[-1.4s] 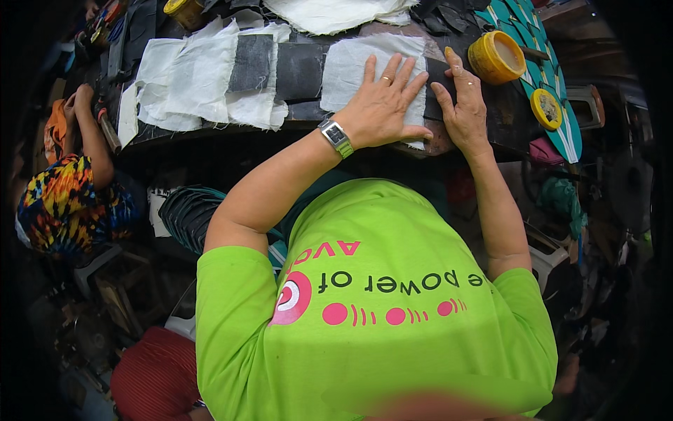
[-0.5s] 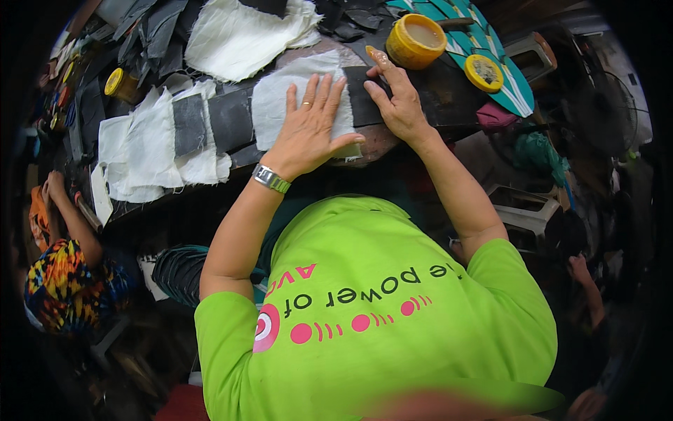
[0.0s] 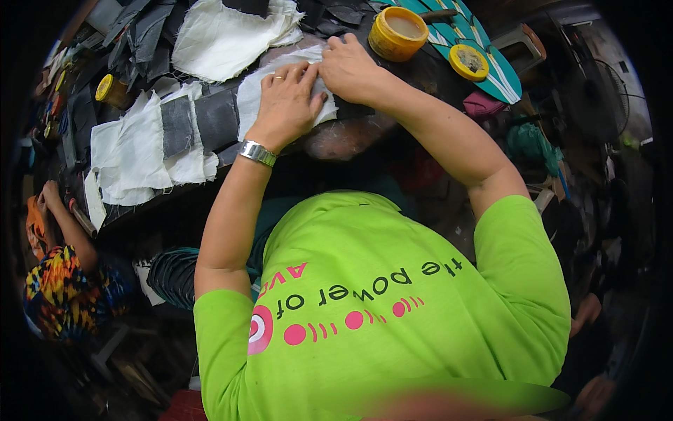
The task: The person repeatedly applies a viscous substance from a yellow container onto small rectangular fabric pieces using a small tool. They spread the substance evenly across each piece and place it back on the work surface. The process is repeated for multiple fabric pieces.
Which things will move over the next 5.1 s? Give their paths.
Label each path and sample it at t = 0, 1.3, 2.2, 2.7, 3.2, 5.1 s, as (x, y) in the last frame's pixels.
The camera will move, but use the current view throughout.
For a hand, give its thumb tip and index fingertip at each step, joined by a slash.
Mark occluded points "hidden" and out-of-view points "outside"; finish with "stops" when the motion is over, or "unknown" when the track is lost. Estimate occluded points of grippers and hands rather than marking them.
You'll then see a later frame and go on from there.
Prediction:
left hand: (322, 95)/(317, 63) (322, 107)/(313, 59) (317, 117)/(312, 58) (315, 121)/(311, 60) (320, 131)/(312, 60) (320, 131)/(312, 59)
right hand: (329, 77)/(332, 73) (343, 108)/(340, 70) (341, 103)/(326, 74) (358, 140)/(336, 114) (404, 22)/(409, 21) (336, 104)/(324, 64)

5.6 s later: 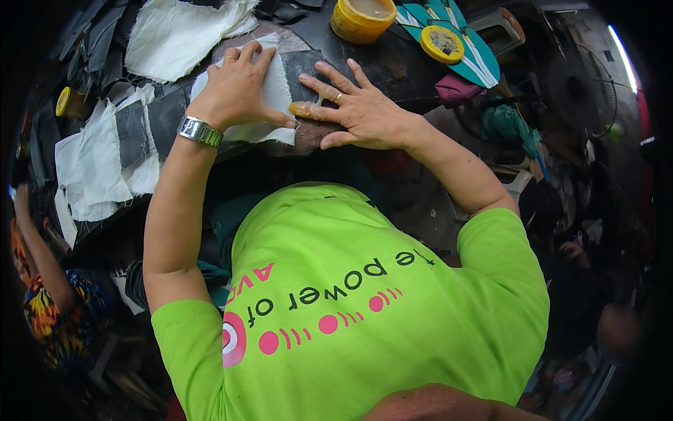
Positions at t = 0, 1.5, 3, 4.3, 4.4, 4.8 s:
white fabric piece with black patch: (261, 93) (260, 98) (261, 95) (266, 103) (258, 109) (91, 190)
left hand: (278, 122)/(269, 47) (288, 132)/(251, 56) (289, 134)/(254, 55) (267, 63)/(264, 50) (245, 74)/(242, 58) (66, 142)/(61, 125)
right hand: (321, 148)/(293, 111) (274, 75)/(266, 42) (280, 94)/(267, 59) (325, 77)/(333, 9) (315, 79)/(315, 5) (128, 168)/(105, 87)

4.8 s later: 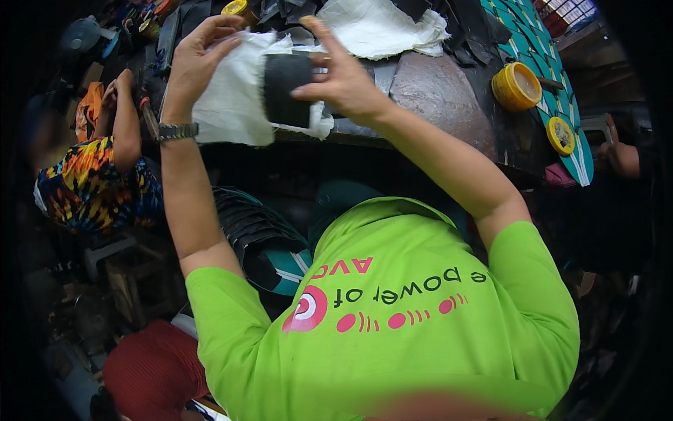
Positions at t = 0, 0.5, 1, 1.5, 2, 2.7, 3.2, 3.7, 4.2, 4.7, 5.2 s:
white fabric piece with black patch: (247, 91) (239, 82) (232, 79) stops
white fabric piece with black patch: (376, 27) (376, 27) (367, 19) (381, 16) (399, 19) (447, 21) (429, 107) (422, 104) (415, 108) stops
left hand: (239, 37)/(241, 20) (236, 36)/(237, 24) (391, 76)/(393, 65) (408, 70)/(406, 59) (418, 66)/(406, 44) (373, 5)/(366, 9) (423, 83)/(426, 65) (432, 159)/(447, 127) (433, 185)/(452, 145) (434, 198)/(449, 153) (453, 131)/(454, 91)
right hand: (297, 98)/(309, 21) (338, 73)/(335, 16) (407, 4)/outside outside (468, 33)/(503, 14) (517, 51)/(543, 35) (482, 127)/(506, 108) (474, 98)/(501, 62) (452, 75)/(449, 40) (455, 59)/(456, 29) (456, 60)/(464, 36)

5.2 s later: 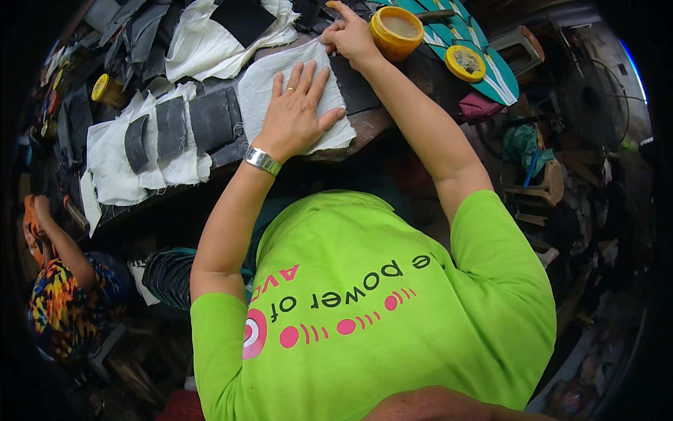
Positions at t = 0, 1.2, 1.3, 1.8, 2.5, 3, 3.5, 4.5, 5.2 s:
left hand: (338, 109)/(324, 68) (329, 154)/(330, 138) (321, 156)/(320, 142) (311, 89)/(307, 62) (312, 94)/(307, 63) (316, 98)/(315, 66) (315, 100)/(313, 67) (317, 100)/(314, 67) (316, 100)/(309, 62)
right hand: (323, 33)/(324, 5) (386, 55)/(396, 75) (384, 51)/(374, 75) (321, 98)/(323, 57) (366, 114)/(333, 115) (351, 111)/(334, 83) (383, 96)/(366, 92) (362, 99)/(352, 77) (377, 142)/(353, 130)

